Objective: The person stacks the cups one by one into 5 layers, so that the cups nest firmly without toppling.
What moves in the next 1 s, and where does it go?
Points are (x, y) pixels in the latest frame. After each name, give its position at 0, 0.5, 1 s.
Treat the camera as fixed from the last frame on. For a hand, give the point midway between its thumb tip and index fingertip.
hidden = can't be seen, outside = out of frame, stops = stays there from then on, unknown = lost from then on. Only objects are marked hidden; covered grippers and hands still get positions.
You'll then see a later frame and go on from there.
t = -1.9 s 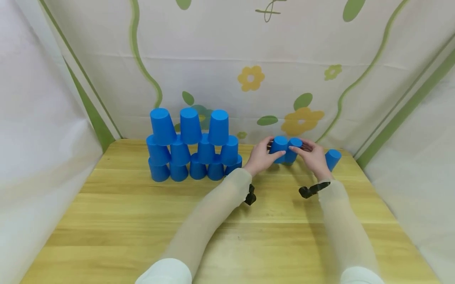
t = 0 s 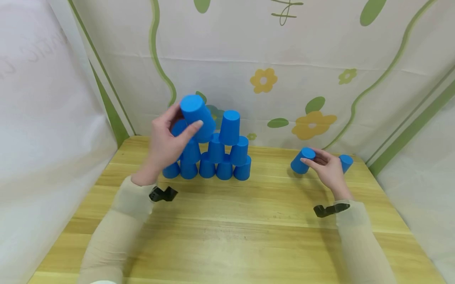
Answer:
blue plastic cup: (196, 115) (181, 92) (185, 95)
blue plastic cup: (303, 160) (301, 160) (298, 130)
left hand: (197, 112) (176, 83) (181, 85)
right hand: (309, 153) (309, 152) (309, 124)

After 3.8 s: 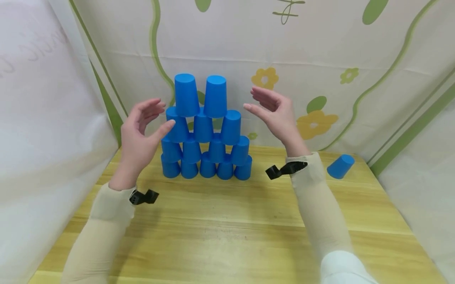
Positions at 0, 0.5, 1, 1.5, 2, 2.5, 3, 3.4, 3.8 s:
blue plastic cup: (341, 166) (341, 166) (341, 166) (341, 166) (340, 166) (336, 156) (317, 135) (297, 119) (273, 101)

